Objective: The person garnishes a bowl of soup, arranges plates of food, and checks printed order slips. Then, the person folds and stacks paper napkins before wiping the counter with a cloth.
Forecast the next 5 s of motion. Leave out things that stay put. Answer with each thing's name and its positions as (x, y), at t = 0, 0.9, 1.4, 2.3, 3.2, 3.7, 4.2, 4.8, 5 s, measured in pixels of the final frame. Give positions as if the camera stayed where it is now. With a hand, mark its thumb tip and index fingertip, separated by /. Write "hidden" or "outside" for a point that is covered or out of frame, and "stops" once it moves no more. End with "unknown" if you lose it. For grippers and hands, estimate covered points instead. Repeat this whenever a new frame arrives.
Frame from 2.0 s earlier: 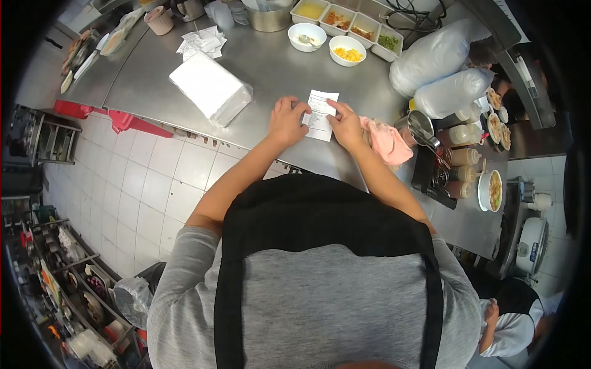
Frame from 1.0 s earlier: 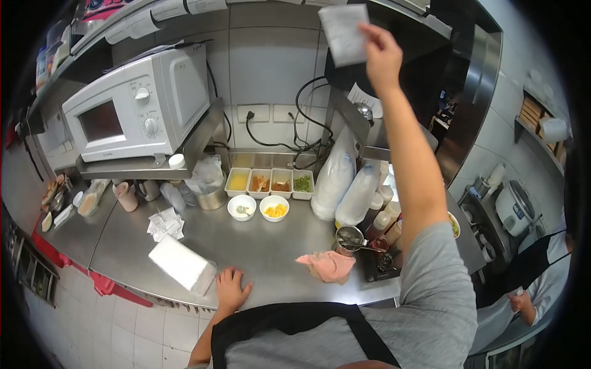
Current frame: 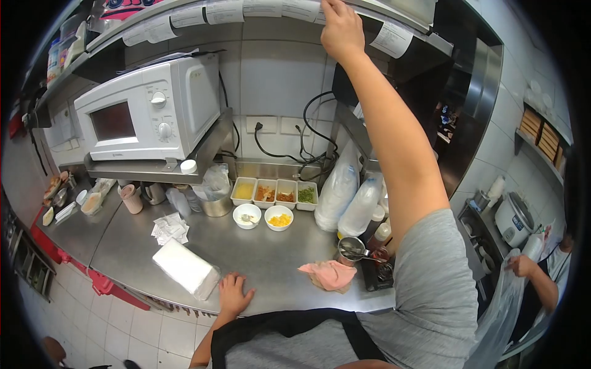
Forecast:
printed order slip: (338, 17) (367, 24) (367, 24) (367, 24) hidden hidden hidden hidden hidden
printed order slip: (299, 10) (317, 12) (329, 13) (329, 13) hidden hidden hidden hidden hidden
stack of loose white napkins: hidden hidden hidden (87, 65) (87, 65) (120, 221) (115, 213) (65, 226) (24, 241)
pink and clear plastic napkin bag: (125, 7) (125, 7) hidden hidden hidden hidden hidden (90, 23) (108, 8)
left hand: (253, 292)/(244, 279) (252, 292)/(243, 278) (248, 295)/(243, 282) (236, 300)/(235, 288) (121, 251)/(107, 245) (124, 233)/(125, 234) (158, 248)/(144, 224) (113, 252)/(109, 242) (83, 276)/(81, 270)
right hand: (333, 20)/(328, 3) (322, 26)/(314, 2) (277, 17)/outside (254, 12)/outside (282, 136)/(280, 123) (302, 201)/(302, 194) (251, 180)/(248, 173) (105, 27)/(99, 6) outside

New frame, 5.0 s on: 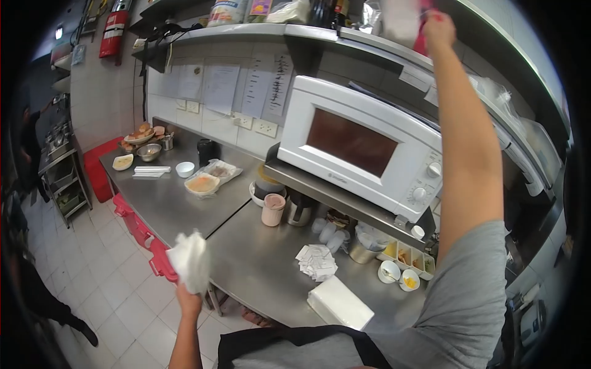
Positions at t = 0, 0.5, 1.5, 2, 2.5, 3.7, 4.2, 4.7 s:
stack of loose white napkins: (190, 261) (152, 254) (245, 290) (284, 299) (289, 313) (268, 202) (266, 236) (272, 237)
pink and clear plastic napkin bag: (406, 22) (350, 40) (275, 231) (286, 239) (286, 239) (270, 263) (263, 262) (264, 254)
left hand: (199, 283)/(194, 272) (152, 264)/(145, 249) (215, 299)/(221, 276) (249, 310)/(248, 294) (270, 312)/(263, 286) (262, 249)/(268, 247) (257, 258)/(256, 255) (273, 242)/(279, 231)
right hand: (430, 10)/(432, 14) (431, 47)/(434, 48) (324, 247)/(316, 229) (318, 279)/(296, 283) (317, 282)/(298, 289) (269, 203)/(265, 200) (272, 244)/(285, 222) (301, 242)/(297, 236)

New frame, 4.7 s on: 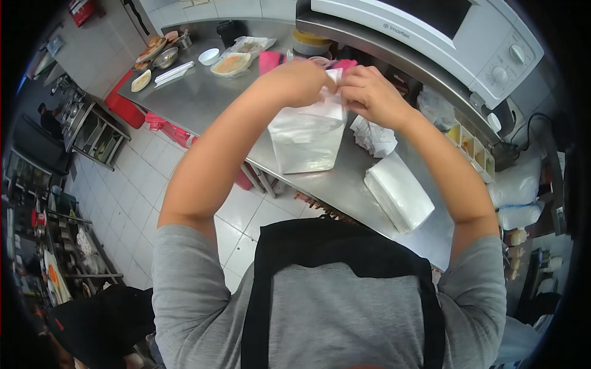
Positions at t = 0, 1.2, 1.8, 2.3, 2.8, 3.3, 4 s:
pink and clear plastic napkin bag: (309, 125) (361, 94) hidden hidden hidden hidden hidden
left hand: (318, 107)/(326, 92) (322, 133)/(322, 116) (302, 166)/(296, 145) (304, 164)/(297, 141) (305, 166)/(301, 144) (321, 145)/(308, 126) (446, 253)/(459, 243)
right hand: (357, 106)/(350, 99) (384, 19)/(379, 19) unknown

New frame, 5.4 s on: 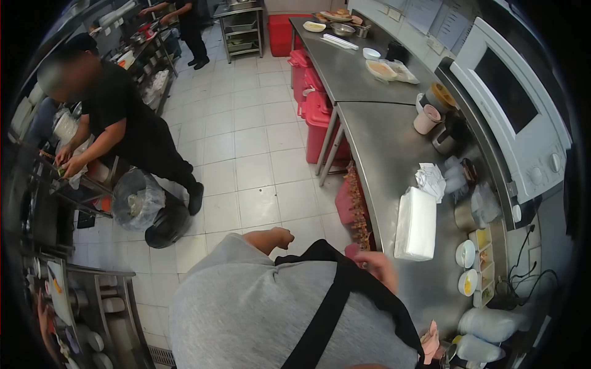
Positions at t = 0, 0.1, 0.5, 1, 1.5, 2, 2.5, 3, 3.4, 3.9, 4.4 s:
left hand: (285, 251)/(290, 242) (286, 251)/(289, 242) (308, 260)/(307, 266) (343, 259)/(345, 258) (313, 253)/(318, 260) (310, 253)/(305, 238) (356, 229)/(380, 203) (365, 215)/(386, 191) (359, 226)/(382, 195) stops
right hand: (362, 273)/(361, 256) (425, 251)/(414, 236) (450, 306)/(446, 295) (411, 296)/(422, 292) (410, 295)/(420, 291) (412, 301)/(422, 296) stops

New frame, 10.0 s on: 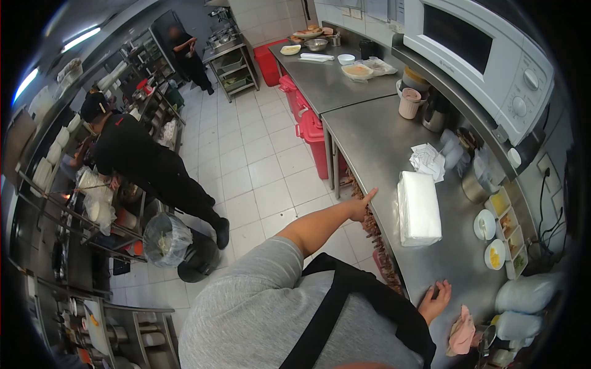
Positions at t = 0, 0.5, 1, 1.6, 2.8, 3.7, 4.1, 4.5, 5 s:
pink cloth: (462, 332) (462, 332) (462, 332) (462, 332) (462, 332) (462, 332) (462, 332) (465, 325) (463, 248)
left hand: (359, 219)/(375, 186) (359, 220)/(375, 187) (359, 221)/(374, 187) (359, 220)/(374, 187) (360, 222)/(376, 187) (312, 263)/(322, 257) (328, 258)/(334, 256) (321, 275)/(325, 271) (337, 316)/(339, 307)
right hand: (433, 290)/(439, 285) (434, 290)/(439, 285) (434, 290)/(439, 285) (433, 290)/(439, 284) (434, 290)/(439, 284) (414, 302)/(424, 295) (402, 295)/(413, 288) (462, 330)/(472, 323) (458, 251)/(463, 240)

